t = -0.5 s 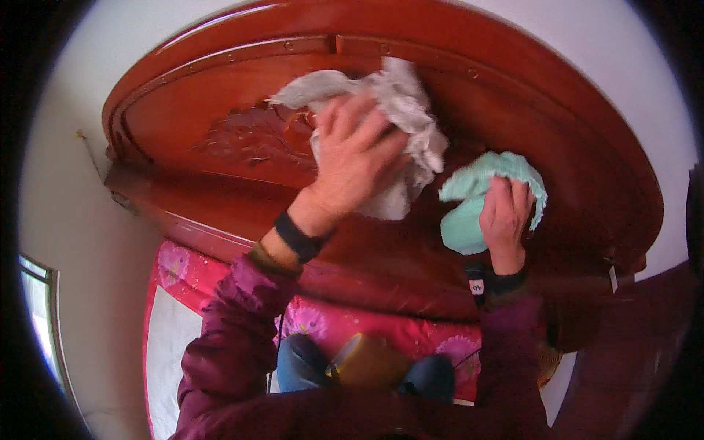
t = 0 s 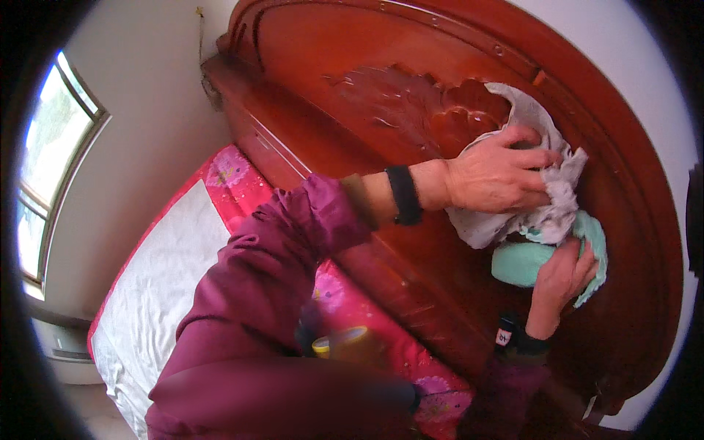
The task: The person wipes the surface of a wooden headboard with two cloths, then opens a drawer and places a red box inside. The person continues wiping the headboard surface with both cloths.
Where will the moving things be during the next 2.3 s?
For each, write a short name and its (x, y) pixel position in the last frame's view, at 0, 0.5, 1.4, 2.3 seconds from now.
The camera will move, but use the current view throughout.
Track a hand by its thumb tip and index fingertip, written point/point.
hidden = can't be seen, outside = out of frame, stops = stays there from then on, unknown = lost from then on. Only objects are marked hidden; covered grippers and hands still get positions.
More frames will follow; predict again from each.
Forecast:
grayish-white rag: (533, 181) (394, 104) (391, 153) (432, 254)
mint green cloth: (550, 255) (545, 259) (484, 225) (496, 321)
left hand: (517, 202)/(533, 196) (394, 103)/(397, 87) (423, 145)/(430, 141) (446, 224)/(450, 217)
right hand: (563, 248)/(572, 233) (531, 244)/(538, 232) (477, 223)/(476, 204) (503, 314)/(518, 293)

